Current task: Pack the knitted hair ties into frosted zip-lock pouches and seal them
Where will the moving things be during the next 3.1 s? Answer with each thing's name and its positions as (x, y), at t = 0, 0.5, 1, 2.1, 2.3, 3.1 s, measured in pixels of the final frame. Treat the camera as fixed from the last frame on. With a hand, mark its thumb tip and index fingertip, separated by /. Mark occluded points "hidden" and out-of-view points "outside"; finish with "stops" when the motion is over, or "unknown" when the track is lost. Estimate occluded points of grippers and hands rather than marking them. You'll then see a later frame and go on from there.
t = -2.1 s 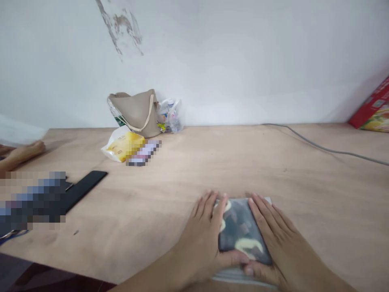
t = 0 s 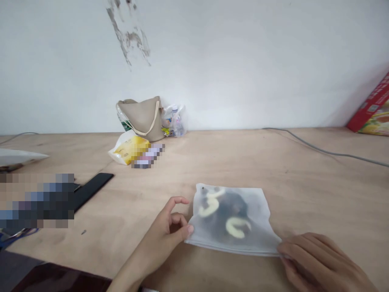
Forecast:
frosted zip-lock pouch: (233, 221) (235, 220) (238, 191) (224, 148) (237, 153) (236, 174)
bunch of knitted hair ties: (226, 217) (228, 214) (232, 196) (225, 196) stops
left hand: (193, 222)/(187, 204) (204, 214)/(202, 194) (202, 197)/(201, 197) (203, 155)/(203, 159) (210, 159)/(209, 164) (203, 175)/(199, 188)

